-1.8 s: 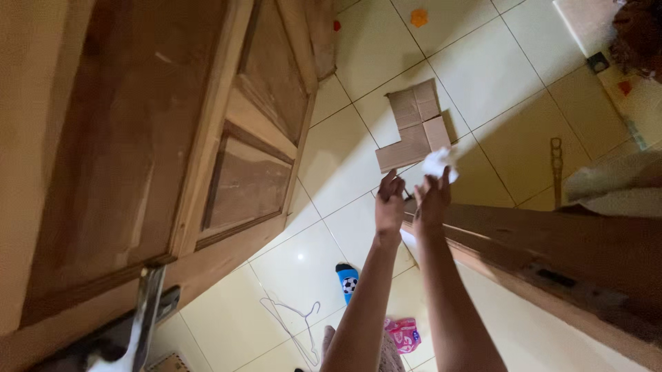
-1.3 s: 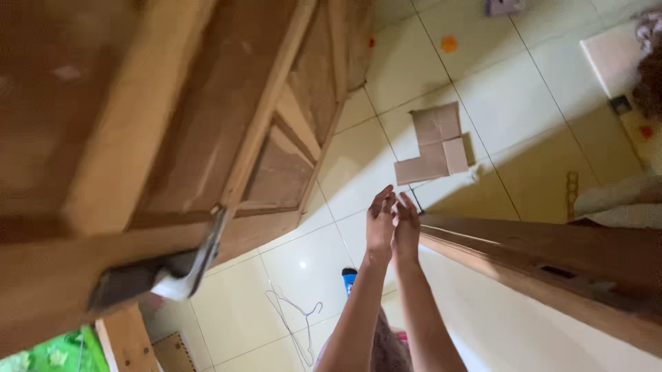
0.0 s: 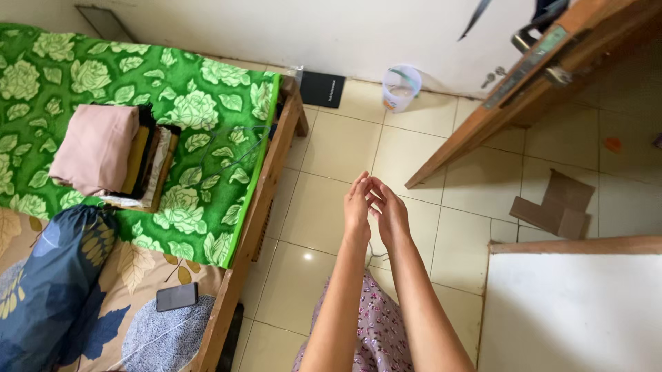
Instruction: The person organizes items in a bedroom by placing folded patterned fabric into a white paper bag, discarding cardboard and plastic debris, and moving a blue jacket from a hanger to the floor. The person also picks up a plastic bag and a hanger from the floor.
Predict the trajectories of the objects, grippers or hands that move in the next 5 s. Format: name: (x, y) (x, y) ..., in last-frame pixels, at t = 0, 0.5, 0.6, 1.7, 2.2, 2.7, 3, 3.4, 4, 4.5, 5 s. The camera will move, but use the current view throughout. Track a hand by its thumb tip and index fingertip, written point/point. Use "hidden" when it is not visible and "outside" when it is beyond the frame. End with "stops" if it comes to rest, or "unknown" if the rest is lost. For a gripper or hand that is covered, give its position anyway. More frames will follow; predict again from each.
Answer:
black paper shopping bag: (322, 89) (322, 89) (322, 89) (322, 89) (322, 89) (322, 89) (322, 89) (322, 93) (295, 83) (274, 57) (247, 57)
clear plastic bag: (297, 76) (297, 76) (297, 76) (297, 76) (297, 76) (297, 76) (276, 89) (291, 87) (323, 56) (275, 19) (238, 21)
left hand: (363, 182)/(367, 173) (343, 119)/(346, 116) (340, 106)/(343, 103) (313, 38)/(317, 39) (295, 71)/(297, 77) (293, 109)/(296, 109) (294, 109)/(299, 111) (302, 105)/(306, 108) (276, 71)/(276, 81) (252, 38)/(252, 43) (221, 29)/(221, 40)
right hand: (385, 187)/(372, 180) (360, 121)/(351, 121) (358, 105)/(349, 107) (333, 31)/(329, 39) (302, 56)/(300, 61) (281, 80)/(285, 86) (282, 87)/(287, 91) (295, 84)/(298, 86) (322, 46)/(324, 37) (282, 30)/(276, 16) (249, 17)/(248, 20)

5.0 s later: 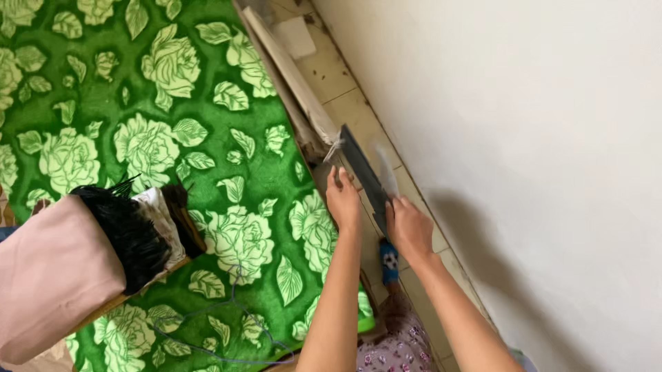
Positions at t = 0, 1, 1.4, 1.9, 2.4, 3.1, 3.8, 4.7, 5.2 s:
black paper shopping bag: (365, 178) (299, 74) (291, 68) (301, 82) (297, 88) (318, 104) stops
clear plastic bag: (386, 170) (305, 49) (291, 43) (308, 55) (350, 90) (358, 102) (454, 211) outside outside
left hand: (343, 174)/(334, 170) (299, 122)/(299, 122) (301, 107)/(294, 109) (315, 108)/(303, 102) (312, 118)/(297, 111) (317, 130)/(312, 122) (399, 231)/(400, 215) outside outside
right hand: (395, 207)/(392, 199) (298, 73)/(302, 69) (284, 72)/(292, 63) (292, 80)/(305, 64) (336, 91)/(344, 84) (349, 113)/(349, 101) (456, 248)/(459, 210) outside outside

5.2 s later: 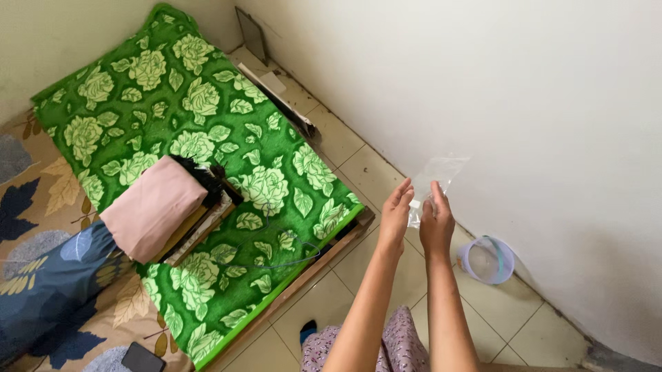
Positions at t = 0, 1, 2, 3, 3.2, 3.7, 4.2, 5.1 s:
clear plastic bag: (434, 186) (219, 354) outside outside outside outside outside outside
left hand: (411, 191)/(409, 178) (280, 313)/(293, 287) outside/(198, 360) outside outside outside outside outside
right hand: (428, 201)/(434, 181) (281, 320)/(303, 299) outside/(209, 368) outside outside outside outside outside

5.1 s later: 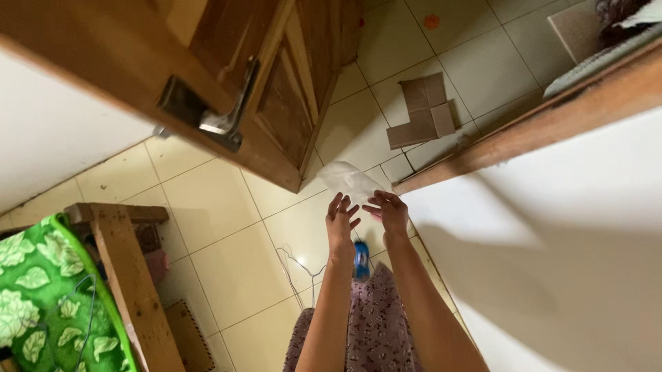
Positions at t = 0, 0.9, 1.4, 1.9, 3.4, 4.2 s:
clear plastic bag: (352, 181) (433, 112) (489, 141) hidden hidden hidden
purple wire hanger: (300, 274) (300, 274) (300, 274) (300, 274) (300, 274) (317, 259)
left hand: (345, 199)/(341, 192) (385, 148)/(384, 146) (382, 146)/(383, 140) (311, 220)/(320, 214) (295, 318)/(298, 311) (327, 286)/(325, 282)
right hand: (379, 193)/(376, 192) (435, 145)/(435, 147) (401, 159)/(396, 155) (347, 218)/(338, 208) (313, 293)/(314, 292) (328, 275)/(331, 275)

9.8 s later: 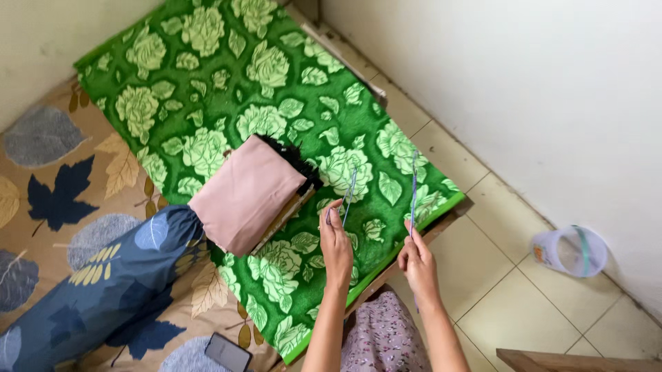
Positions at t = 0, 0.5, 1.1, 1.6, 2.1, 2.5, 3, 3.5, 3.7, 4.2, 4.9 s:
purple wire hanger: (344, 217) (361, 290) (384, 277) (407, 274) (417, 279) (419, 272) (409, 261) (436, 274) (444, 274) (430, 236) (370, 192)
blue-purple wire hanger: (414, 212) (423, 286) (398, 274) (421, 272) (428, 278) (419, 270) (405, 257) (435, 274) (442, 273) (425, 233) (365, 194)
left hand: (332, 213)/(341, 206) (355, 232)/(376, 228) (375, 211)/(389, 220) (398, 211)/(416, 215) (404, 208)/(421, 211) (403, 214)/(417, 202) (429, 234)/(419, 227) (481, 231)/(487, 239) (492, 229)/(491, 232) (448, 197)/(437, 191) (363, 218)/(364, 219)
right hand: (407, 239)/(405, 220) (394, 310)/(407, 279) (383, 318)/(387, 290) (396, 302)/(393, 289) (410, 308)/(403, 316) (419, 307)/(408, 316) (423, 311)/(413, 321) (442, 325)/(432, 337) (457, 319)/(445, 328) (447, 273)/(439, 284) (379, 224)/(370, 231)

